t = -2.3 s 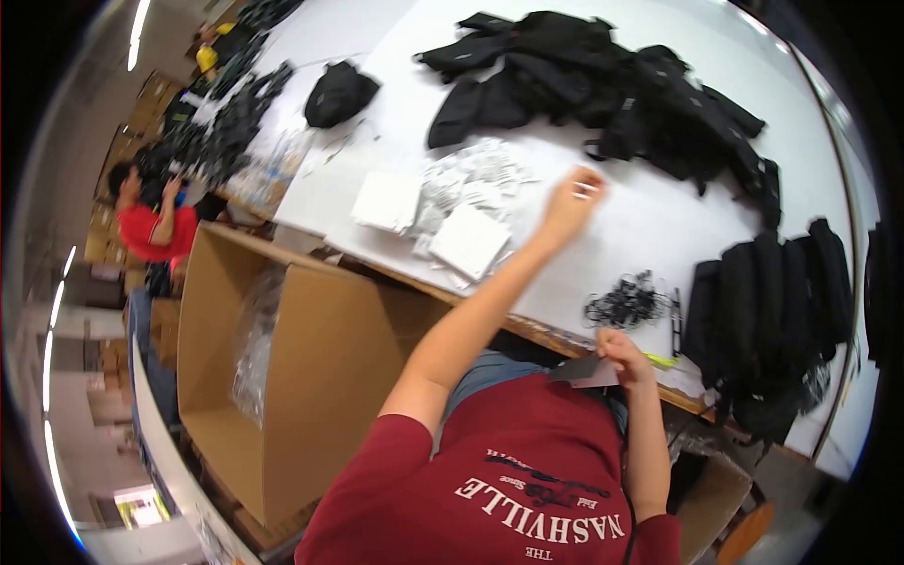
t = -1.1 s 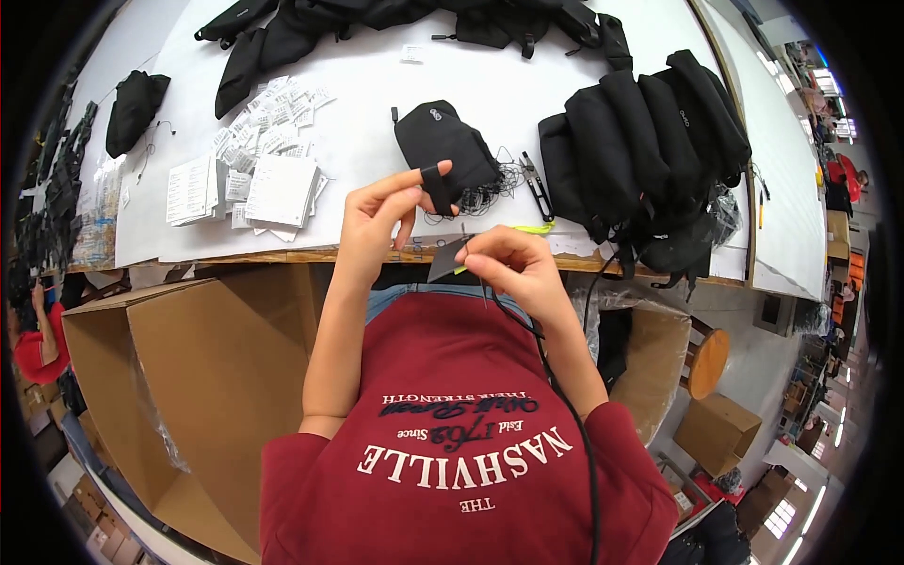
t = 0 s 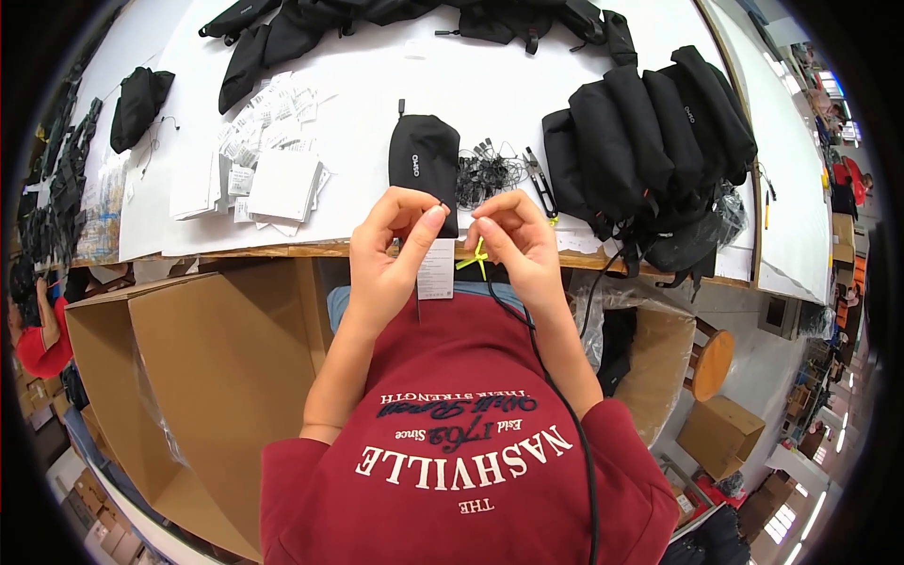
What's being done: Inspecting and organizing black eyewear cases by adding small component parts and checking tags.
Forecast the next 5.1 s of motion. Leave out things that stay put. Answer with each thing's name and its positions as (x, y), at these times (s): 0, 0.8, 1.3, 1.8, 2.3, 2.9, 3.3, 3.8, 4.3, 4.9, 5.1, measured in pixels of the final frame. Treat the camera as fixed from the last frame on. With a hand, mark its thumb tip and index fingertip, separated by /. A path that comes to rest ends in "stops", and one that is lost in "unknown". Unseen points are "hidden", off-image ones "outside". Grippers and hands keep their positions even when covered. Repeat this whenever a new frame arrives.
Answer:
black zippered eyewear case: (424, 162) (424, 162) (424, 162) (424, 162) (424, 162) (424, 162) (427, 166) (448, 191) (440, 233) (437, 242) (437, 243)
black and white hang tags on a string: (435, 268) (419, 293) (432, 260) (451, 257) (450, 255) (452, 257) (471, 270) (467, 286) (464, 304) stops
left hand: (434, 214)/(434, 213) (405, 214)/(414, 226) (407, 213)/(415, 225) (442, 232)/(439, 235) (440, 229)/(433, 223) (439, 238)/(439, 227) (487, 311)/(493, 299) (425, 230)/(425, 198) (399, 250)/(414, 235) (405, 263)/(421, 249) (406, 263)/(417, 247)
right hand: (482, 225)/(478, 218) (425, 254)/(427, 259) (434, 235)/(441, 235) (456, 225)/(451, 225) (459, 227)/(456, 229) (457, 220)/(454, 231) (422, 212)/(436, 155) (477, 194)/(471, 154) (466, 294)/(445, 199) (461, 284)/(445, 195) (458, 276)/(449, 195)

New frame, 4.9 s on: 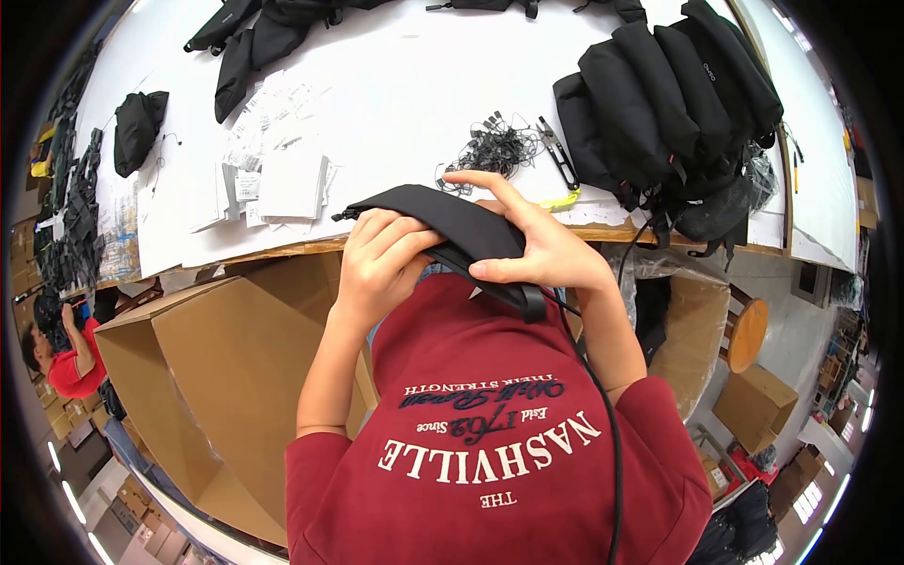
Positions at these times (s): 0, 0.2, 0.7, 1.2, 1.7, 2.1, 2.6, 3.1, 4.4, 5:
black zippered eyewear case: (449, 229) (449, 230) (434, 263) (434, 269) (389, 291) (383, 295) (428, 266) (437, 266) (444, 259) (447, 182)
black and white hang tags on a string: (479, 291) (479, 289) (476, 279) (473, 270) (471, 263) (492, 244) (575, 116) (543, 137) hidden hidden
small white sachet: hidden hidden hidden hidden hidden hidden hidden hidden (277, 106) (430, 123)
left hand: (421, 251)/(434, 237) (422, 251)/(430, 235) (429, 329)/(440, 304) (428, 309)/(426, 277) (371, 333)/(386, 310) (360, 334)/(379, 315) (394, 304)/(392, 294) (408, 309)/(406, 298) (312, 118)/(295, 102) (405, 117)/(419, 98)
right hand: (477, 273)/(454, 178) (474, 263)/(458, 178) (478, 217)/(474, 201) (480, 251)/(453, 238) (476, 282)/(469, 259) (506, 272)/(494, 229) (581, 113)/(557, 104) (544, 123)/(550, 153) (485, 274)/(497, 256) (495, 215)/(498, 200)

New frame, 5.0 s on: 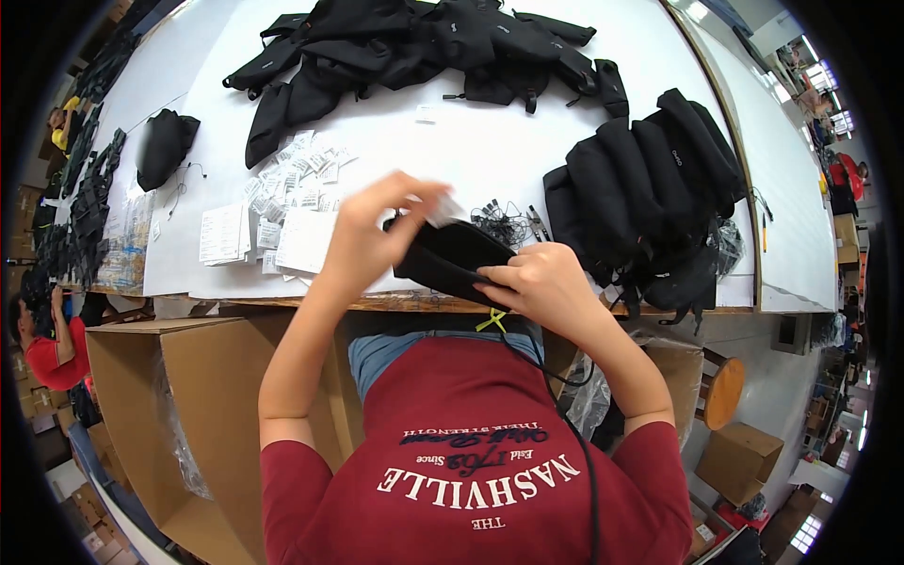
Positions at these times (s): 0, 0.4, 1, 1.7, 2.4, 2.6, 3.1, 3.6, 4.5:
black zippered eyewear case: (452, 260) (426, 222) (416, 229) (424, 241) (450, 276) (428, 262) (414, 251) (442, 289) (685, 145)
left hand: (424, 202)/(437, 187) (420, 247)/(413, 208) (431, 245)/(424, 224) (420, 235)/(418, 219) (456, 256)/(458, 247) (424, 238)/(436, 239) (396, 232)/(412, 228) (399, 297)/(377, 248) (302, 243)/(280, 222)
right hand: (488, 290)/(491, 278) (470, 267)/(479, 249) (467, 280)/(478, 266) (499, 257)/(491, 243) (494, 262)/(499, 257) (469, 306)/(471, 300) (455, 327)/(438, 290) (498, 295)/(502, 251) (694, 200)/(710, 170)

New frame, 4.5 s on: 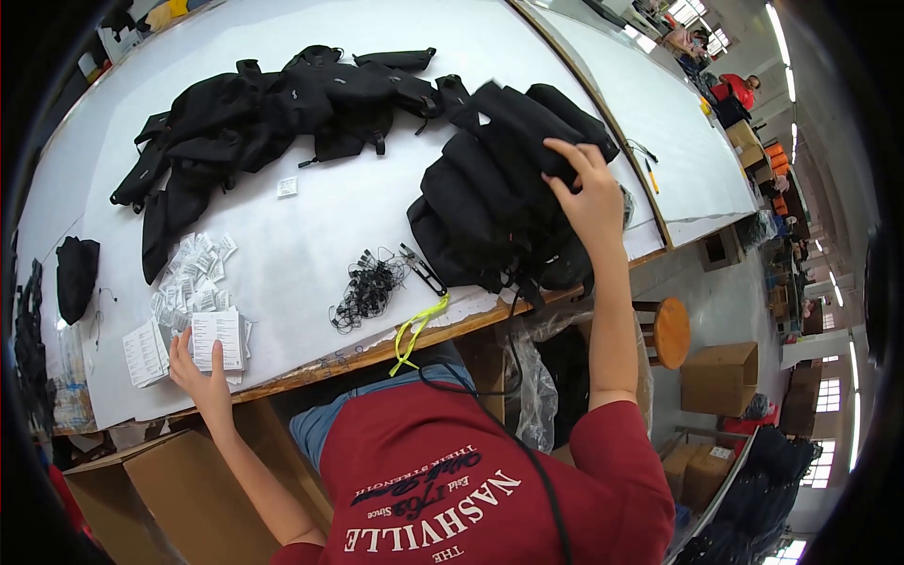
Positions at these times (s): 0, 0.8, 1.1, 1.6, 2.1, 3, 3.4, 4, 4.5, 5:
black and white hang tags: (215, 339) (205, 336) (219, 337) (210, 336) (248, 338) (312, 348) (309, 350) (321, 347) (311, 348) (327, 353)
black tag string: hidden (399, 258) (404, 254) (380, 203) (337, 278) (357, 262) (333, 327) (350, 334) (344, 345) (349, 323)
left hand: (212, 344)/(187, 329) (234, 348)/(186, 329) (240, 350)/(194, 325) (234, 348)/(182, 326) (249, 350)/(232, 330) (325, 355)/(322, 352) (327, 363)/(320, 357) (335, 364)/(329, 356) (329, 357)/(319, 337) (338, 360)/(321, 336)
right hand: (552, 178)/(558, 144) (405, 263)/(406, 254) (410, 256)/(413, 253) (398, 202)/(411, 200) (344, 278)/(350, 269) (359, 266)/(365, 259) (355, 322)/(352, 314) (371, 313)/(367, 314) (352, 346)/(356, 344) (354, 327)/(357, 318)

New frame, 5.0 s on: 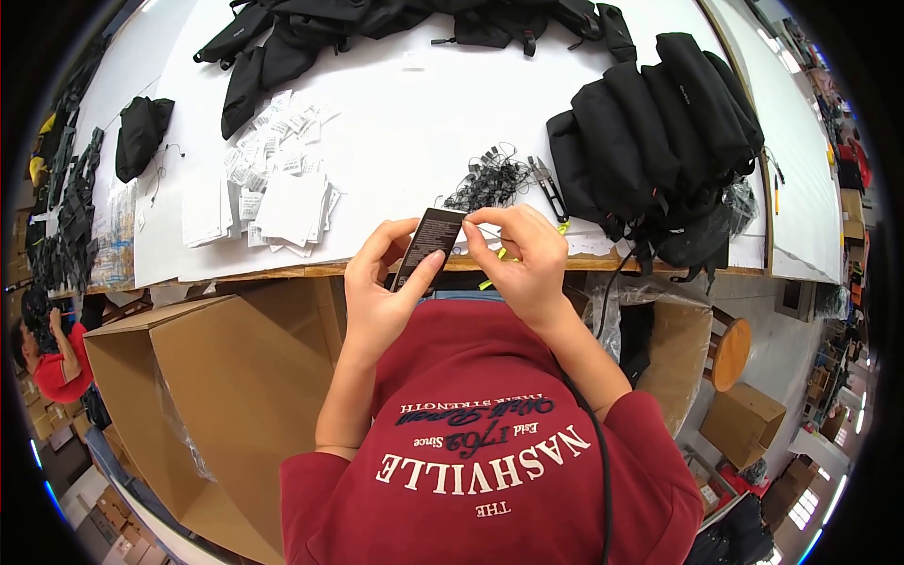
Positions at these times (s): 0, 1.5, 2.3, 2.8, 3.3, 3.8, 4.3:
black and white hang tags: (428, 247) (420, 286) (414, 301) (427, 191) (418, 208) (448, 223) (461, 176)
black tag string: (465, 220) (439, 268) (417, 264) (450, 183) (439, 178) (478, 198) (487, 162)
black eyewear case with orange tab: hidden hidden (354, 6) (354, 6) (354, 6) (352, 5) (426, 56)
bunch of black eyewear cases: hidden hidden hidden hidden hidden (378, 25) (435, 126)
left hand: (438, 258)/(426, 226) (422, 286)/(418, 272) (412, 262)/(410, 262) unknown
right hand: (469, 226)/(477, 218) (448, 278)/(459, 264) (421, 274)/(433, 269) (446, 190)/(446, 199) (447, 188)/(445, 196) (485, 201)/(486, 202) (492, 163)/(489, 171)

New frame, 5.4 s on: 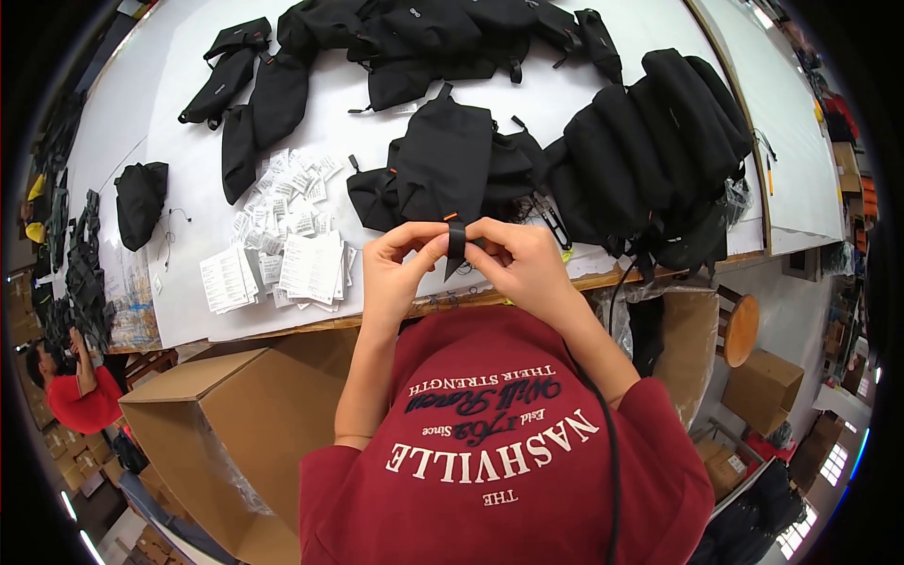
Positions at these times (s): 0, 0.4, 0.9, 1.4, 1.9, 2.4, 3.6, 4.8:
black and white hang tags: (453, 263) (461, 251) (477, 240) (474, 246) (463, 261) (521, 267) hidden (554, 235)
black tag string: (459, 237) (455, 242) (469, 253) (469, 252) (457, 261) (499, 271) hidden hidden
black eyewear case with orange tab: (446, 158) (447, 152) (447, 152) (447, 152) (447, 152) (459, 162) (448, 268) (430, 320)
left hand: (446, 240)/(447, 228) (416, 252)/(415, 247) (457, 259)/(456, 267) (460, 260)/(456, 268) (473, 269)/(459, 246) (514, 328)/(503, 322) (425, 289)/(441, 269) (431, 341)/(440, 314)
right hand: (467, 251)/(466, 237) (491, 248)/(498, 243) (492, 241)/(473, 222) (483, 248)/(474, 223) (475, 273)/(468, 246) (521, 193)/(509, 202) (487, 269)/(493, 252) (547, 249)/(548, 209)

